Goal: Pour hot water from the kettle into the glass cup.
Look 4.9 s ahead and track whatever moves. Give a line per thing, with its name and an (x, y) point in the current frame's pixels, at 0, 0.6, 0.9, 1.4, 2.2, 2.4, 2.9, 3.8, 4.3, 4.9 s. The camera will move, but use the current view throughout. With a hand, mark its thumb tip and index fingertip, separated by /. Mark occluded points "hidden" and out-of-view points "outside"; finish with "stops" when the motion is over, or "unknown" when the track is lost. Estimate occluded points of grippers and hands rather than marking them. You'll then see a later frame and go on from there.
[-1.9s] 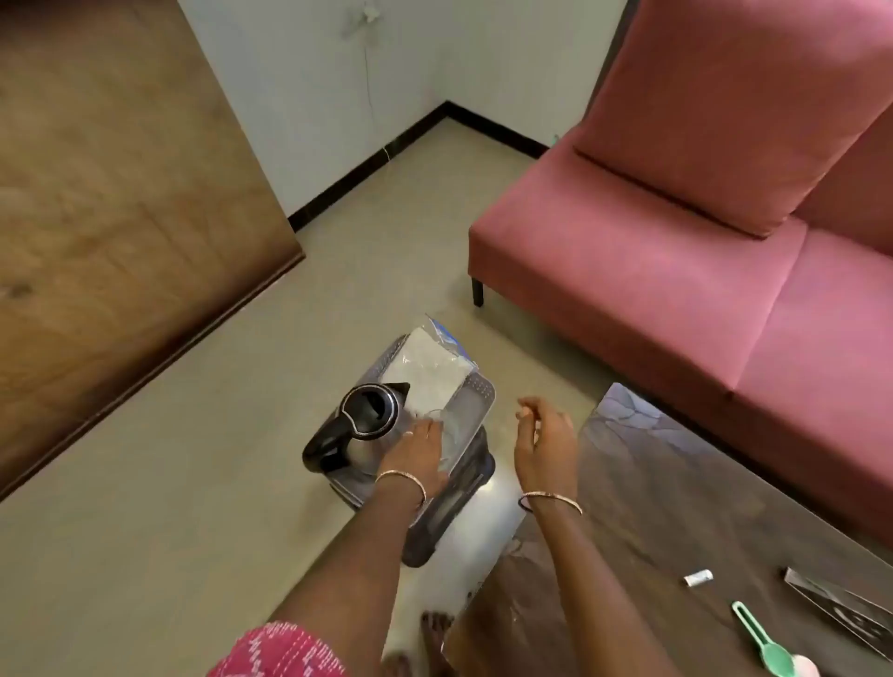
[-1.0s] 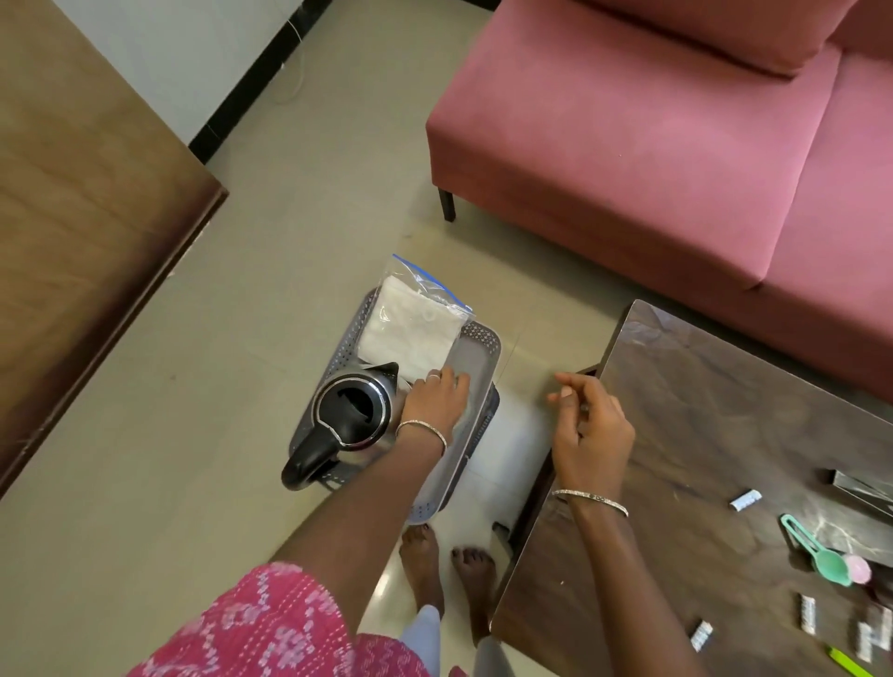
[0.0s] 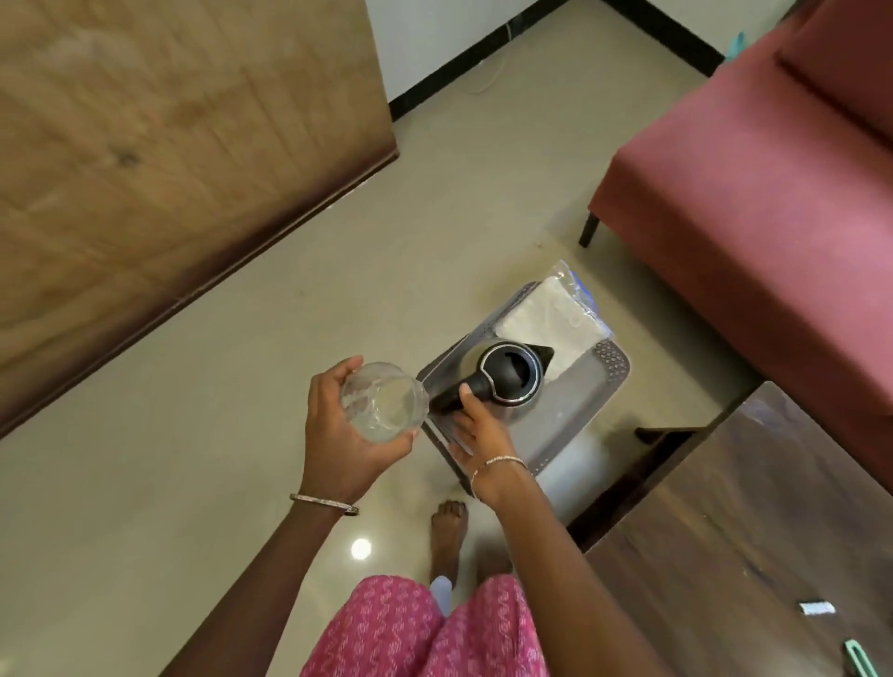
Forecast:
clear glass cup: (382, 402) (378, 396) (392, 386) (424, 387) (496, 403) (504, 412) (513, 405) (524, 381) (522, 379) (512, 381)
steel kettle with black handle: (502, 380) (513, 380) (527, 390) (594, 419) (759, 540) (759, 537) (763, 509) (770, 467) (765, 474) (754, 470)
left hand: (415, 434)/(362, 359) (409, 429)/(367, 364) (420, 425)/(384, 351) (447, 434)/(422, 348) (520, 459)/(497, 353) (527, 466)/(504, 361) (539, 460)/(512, 355) (547, 437)/(519, 339) (545, 434)/(518, 335) (543, 434)/(513, 333)
right hand: (455, 389)/(448, 397) (483, 407)/(495, 406) (533, 405)/(535, 424) (624, 434)/(683, 458) (800, 565)/(889, 517) (778, 544)/(885, 516) (758, 503)/(867, 459) (769, 445)/(876, 423) (752, 448)/(851, 425) (747, 449)/(842, 423)

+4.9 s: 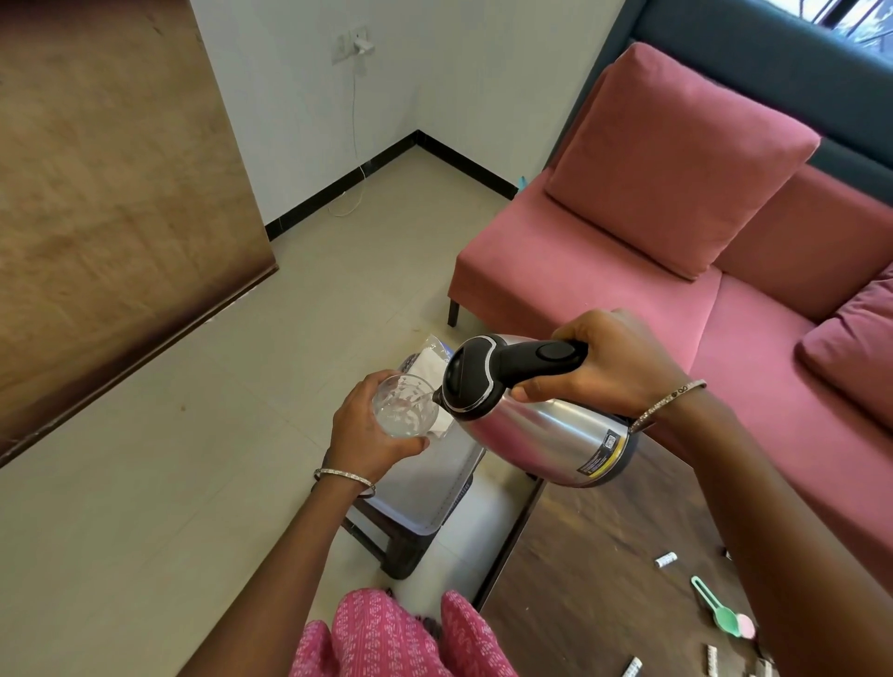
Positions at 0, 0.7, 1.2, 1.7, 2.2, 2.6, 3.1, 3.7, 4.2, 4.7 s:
clear glass cup: (405, 406) (399, 409) (401, 407) (402, 413) (401, 418) (400, 421) (403, 425) (404, 423) (406, 429) (410, 432)
steel kettle with black handle: (534, 410) (527, 407) (530, 402) (529, 410) (528, 419) (530, 429) (533, 429) (535, 431) (536, 441) (545, 448)
left hand: (432, 441)/(400, 377) (426, 444)/(392, 380) (427, 443)/(394, 378) (429, 449)/(398, 384) (429, 455)/(398, 388) (426, 460)/(396, 393) (431, 462)/(400, 395) (431, 463)/(401, 394) (433, 467)/(403, 399) (436, 472)/(407, 402)
right hand: (516, 390)/(560, 374) (508, 388)/(551, 374) (510, 382)/(551, 367) (506, 391)/(549, 377) (502, 403)/(551, 387) (504, 411)/(549, 393) (509, 413)/(553, 396) (508, 413)/(551, 395) (508, 423)/(555, 404) (516, 431)/(566, 411)

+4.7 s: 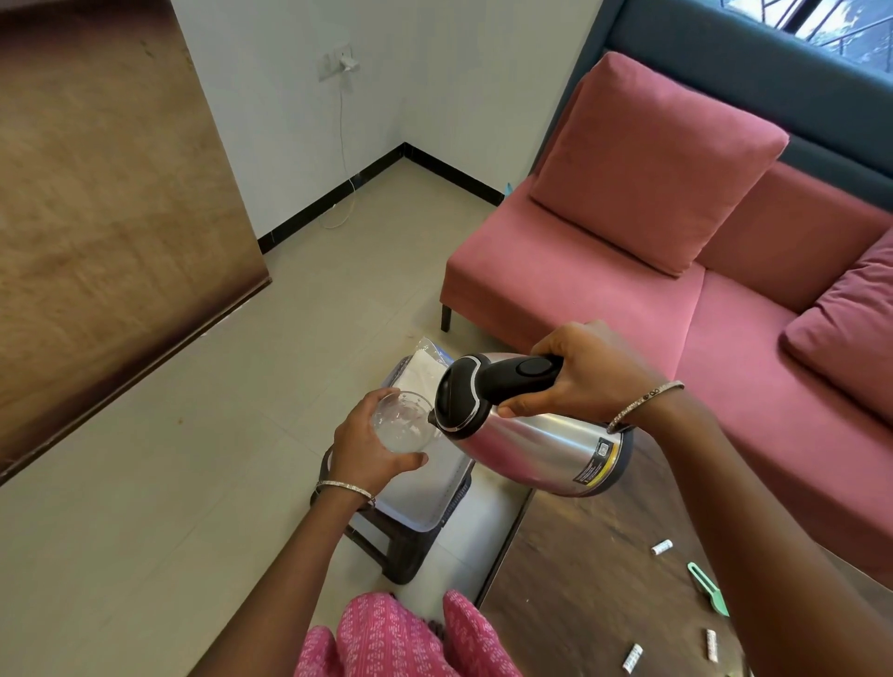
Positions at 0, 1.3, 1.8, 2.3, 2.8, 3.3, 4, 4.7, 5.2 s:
clear glass cup: (403, 423) (401, 418) (401, 417) (400, 420) (403, 424) (401, 426) (333, 438) (293, 460) (290, 461)
steel kettle with black handle: (529, 424) (521, 420) (520, 419) (520, 421) (522, 426) (518, 428) (447, 421) (407, 419) (395, 432)
left hand: (430, 461)/(400, 395) (427, 455)/(397, 392) (427, 456)/(398, 392) (427, 457)/(398, 393) (428, 460)/(397, 397) (426, 464)/(397, 399) (364, 471)/(327, 416) (327, 482)/(284, 438) (326, 484)/(283, 439)
right hand: (500, 408)/(548, 390) (492, 401)/(545, 382) (488, 401)/(543, 380) (487, 403)/(542, 382) (490, 407)/(544, 385) (489, 406)/(537, 388) (445, 398)/(465, 397) (401, 404)/(409, 412) (376, 447)/(378, 465)

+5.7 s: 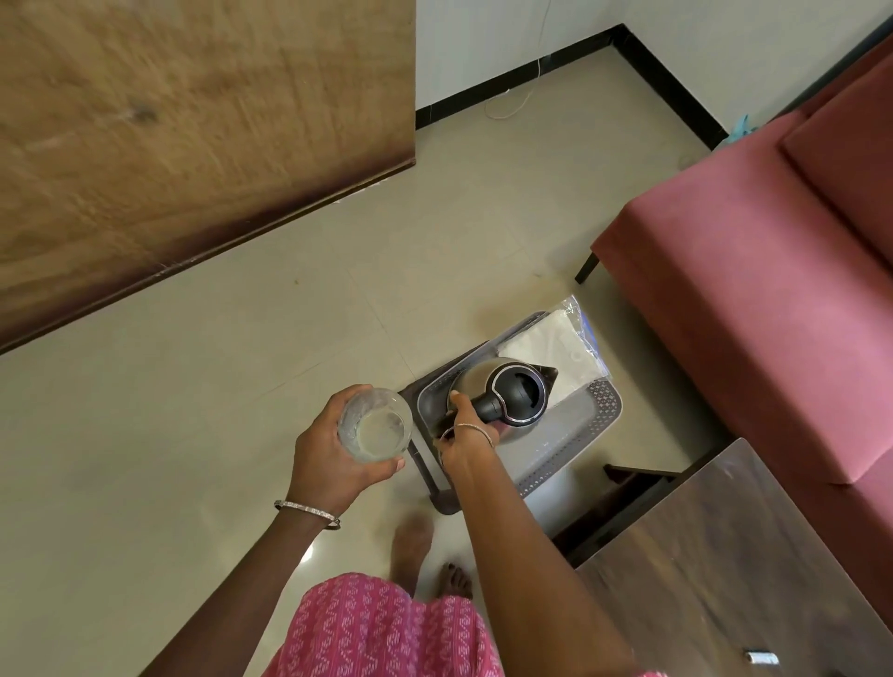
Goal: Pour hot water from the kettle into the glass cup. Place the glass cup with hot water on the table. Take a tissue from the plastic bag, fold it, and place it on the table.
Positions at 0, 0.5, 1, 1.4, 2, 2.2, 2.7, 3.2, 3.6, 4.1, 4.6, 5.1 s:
clear glass cup: (374, 426) (401, 473) outside outside outside outside outside outside outside outside outside outside
left hand: (405, 469)/(373, 395) (432, 528)/(401, 439) outside outside outside outside outside outside outside outside outside outside
right hand: (445, 394)/(462, 409) (466, 454)/(458, 454) outside outside outside outside outside outside outside outside outside outside

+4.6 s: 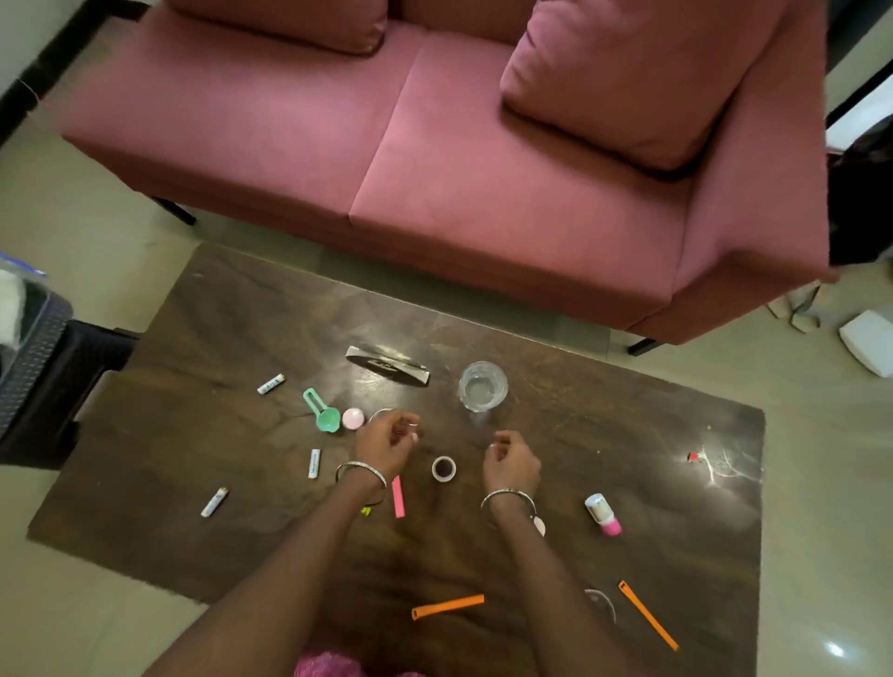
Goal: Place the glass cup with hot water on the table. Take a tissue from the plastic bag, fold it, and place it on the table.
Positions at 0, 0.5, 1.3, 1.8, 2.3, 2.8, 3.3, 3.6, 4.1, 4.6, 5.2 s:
blue-zip plastic bag of tissues: (11, 302) (11, 302) (11, 302) (11, 302) (11, 302) (6, 295) outside outside outside outside outside
left hand: (411, 440)/(417, 426) (245, 506)/(252, 489) outside outside outside outside outside outside outside outside outside
right hand: (496, 450)/(494, 439) (332, 487)/(327, 482) outside outside outside outside outside outside outside outside outside

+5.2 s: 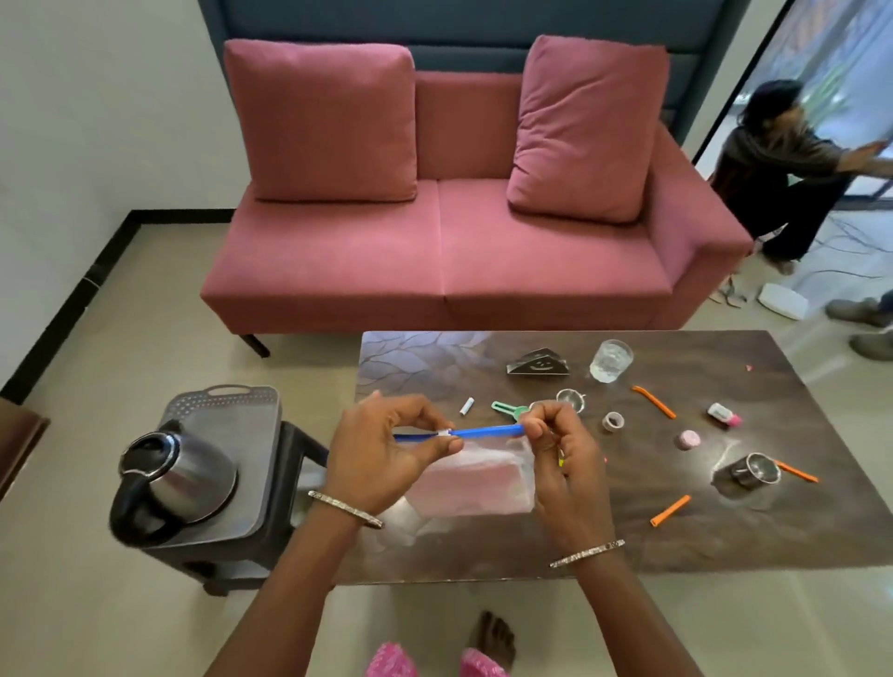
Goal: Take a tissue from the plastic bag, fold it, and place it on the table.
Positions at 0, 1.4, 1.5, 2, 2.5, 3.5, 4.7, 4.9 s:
blue-zip plastic bag of tissues: (470, 470) (522, 349) (525, 349) (529, 346) (547, 357) (559, 357) (560, 344) (560, 334)
left hand: (470, 438)/(451, 427) (517, 300)/(501, 309) (522, 306)/(516, 319) (513, 305)/(527, 314) (536, 325)/(547, 321) (542, 322)/(541, 315) (564, 299)/(557, 311) (495, 290)/(504, 308)
right hand: (532, 416)/(524, 431) (527, 325)/(526, 315) (518, 322)/(522, 316) (520, 318)/(522, 315) (546, 332)/(543, 320) (606, 333)/(587, 330) (582, 330)/(558, 323) (595, 327)/(563, 310)

